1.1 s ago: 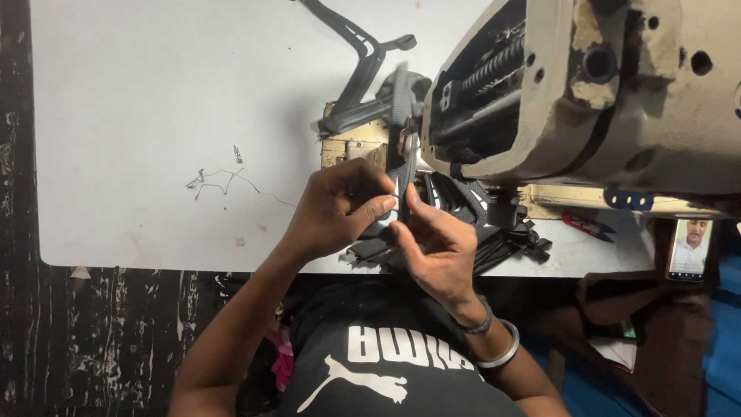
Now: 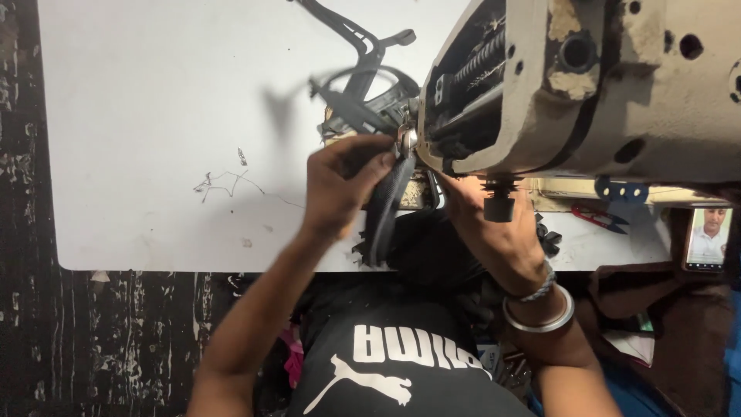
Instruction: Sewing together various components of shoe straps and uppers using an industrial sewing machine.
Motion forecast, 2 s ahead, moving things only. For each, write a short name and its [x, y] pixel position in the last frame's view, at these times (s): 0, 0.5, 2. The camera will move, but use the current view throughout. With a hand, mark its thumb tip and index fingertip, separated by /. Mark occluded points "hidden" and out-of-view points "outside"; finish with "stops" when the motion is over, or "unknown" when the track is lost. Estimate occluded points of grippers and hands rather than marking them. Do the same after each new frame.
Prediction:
left hand: [394, 163]/[395, 147] [392, 142]/[395, 123] [398, 158]/[392, 126]
right hand: [460, 187]/[439, 161] [520, 185]/[530, 176] [405, 213]/[423, 175]

